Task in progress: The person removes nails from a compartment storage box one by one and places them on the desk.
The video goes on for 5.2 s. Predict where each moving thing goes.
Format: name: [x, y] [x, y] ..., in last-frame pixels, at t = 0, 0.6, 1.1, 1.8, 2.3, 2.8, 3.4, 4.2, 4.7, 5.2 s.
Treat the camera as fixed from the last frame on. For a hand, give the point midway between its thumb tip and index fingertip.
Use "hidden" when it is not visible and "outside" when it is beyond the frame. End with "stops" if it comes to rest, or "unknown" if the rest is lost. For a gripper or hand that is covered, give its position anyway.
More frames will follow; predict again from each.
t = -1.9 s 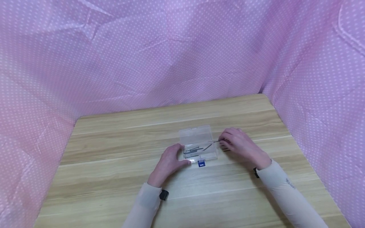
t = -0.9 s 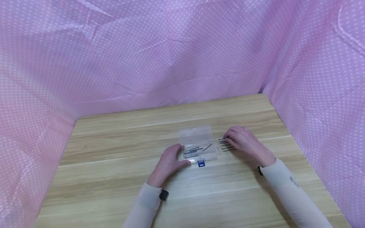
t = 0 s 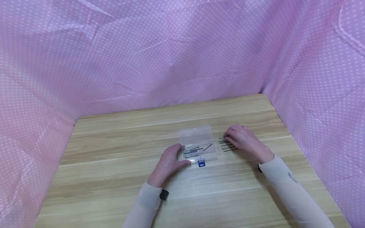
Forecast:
right hand: [225, 139] [224, 138] [225, 139] [224, 140] [225, 139] [221, 142] [212, 145] [200, 151] [198, 150] [197, 151]

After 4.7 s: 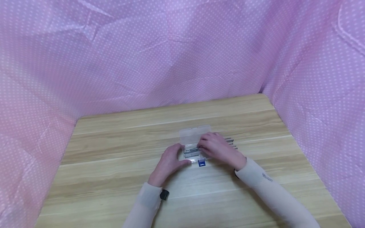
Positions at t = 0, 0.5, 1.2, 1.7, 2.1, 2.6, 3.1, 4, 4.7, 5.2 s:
dark metal nail: [196, 149] [196, 149] [195, 150] [195, 150] [196, 150] [197, 150] [197, 150] [197, 147] [203, 147] [208, 146]
right hand: [198, 150] [197, 151] [197, 151] [196, 151] [196, 152] [197, 151] [197, 152] [198, 149] [204, 149] [209, 149]

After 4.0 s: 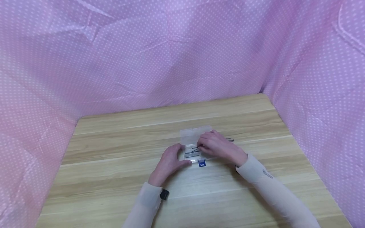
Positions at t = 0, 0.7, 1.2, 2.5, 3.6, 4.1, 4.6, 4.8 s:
dark metal nail: [197, 148] [203, 147] [208, 147] [219, 147] [228, 149] [229, 150] stops
right hand: [198, 149] [204, 149] [209, 149] [221, 149] [230, 150] [231, 152] stops

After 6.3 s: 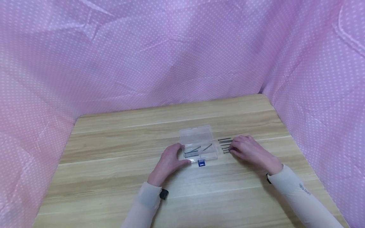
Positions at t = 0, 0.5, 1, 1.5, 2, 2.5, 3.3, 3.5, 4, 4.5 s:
right hand: [231, 152] [231, 152] [231, 151] [224, 150] [213, 150] [205, 150] [196, 149] stops

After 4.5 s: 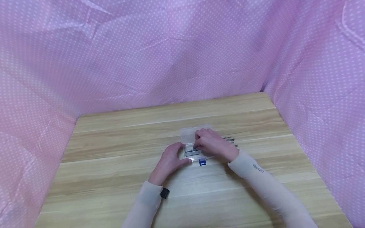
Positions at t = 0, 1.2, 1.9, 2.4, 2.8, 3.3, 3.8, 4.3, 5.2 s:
dark metal nail: [196, 148] [196, 148] [196, 149] [197, 147] [198, 146] [201, 145] [207, 144] [217, 143] [229, 147]
right hand: [195, 150] [194, 151] [195, 149] [196, 148] [198, 147] [200, 147] [207, 147] [217, 145] [232, 148]

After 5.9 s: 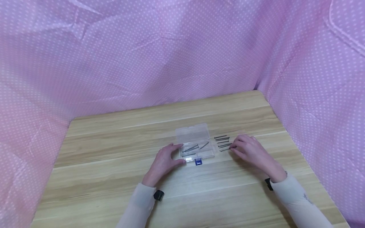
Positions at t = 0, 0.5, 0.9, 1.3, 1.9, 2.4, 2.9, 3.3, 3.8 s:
right hand: [231, 151] [232, 151] [232, 152] [233, 153] [233, 153] [232, 150] [218, 146] [203, 146] [192, 147]

